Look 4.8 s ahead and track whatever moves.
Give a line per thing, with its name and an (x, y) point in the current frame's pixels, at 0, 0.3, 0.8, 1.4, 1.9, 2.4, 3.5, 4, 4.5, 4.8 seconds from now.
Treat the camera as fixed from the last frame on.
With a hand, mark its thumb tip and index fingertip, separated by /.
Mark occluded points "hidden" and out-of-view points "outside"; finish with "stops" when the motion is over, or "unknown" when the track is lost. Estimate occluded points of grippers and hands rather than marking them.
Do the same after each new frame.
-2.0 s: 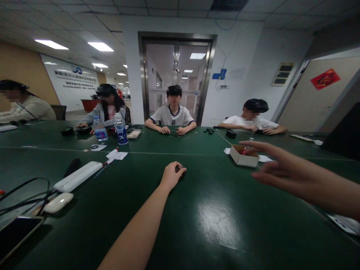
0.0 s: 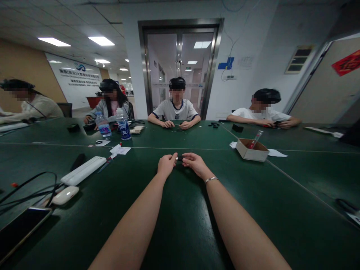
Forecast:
left hand: (177, 153)/(176, 163) (175, 152)/(175, 164) (180, 157)/(179, 157) (176, 155)/(178, 154) (176, 156)/(178, 154) stops

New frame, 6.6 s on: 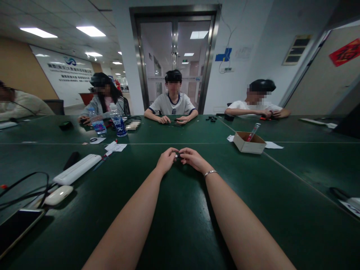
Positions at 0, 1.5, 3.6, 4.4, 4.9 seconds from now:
small black device with a silver end: (178, 155) (179, 155) hidden (186, 163) (178, 156)

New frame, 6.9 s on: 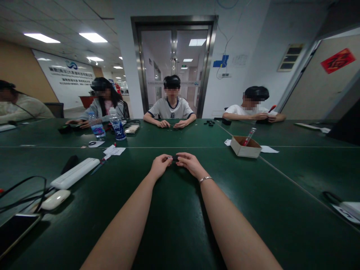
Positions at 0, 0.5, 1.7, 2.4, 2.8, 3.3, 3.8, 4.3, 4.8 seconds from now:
left hand: (173, 158)/(173, 158) (172, 155)/(172, 161) (170, 153)/(170, 165) (170, 152)/(169, 166) (170, 153)/(168, 167) (170, 153)/(169, 166) (173, 158)/(171, 159) stops

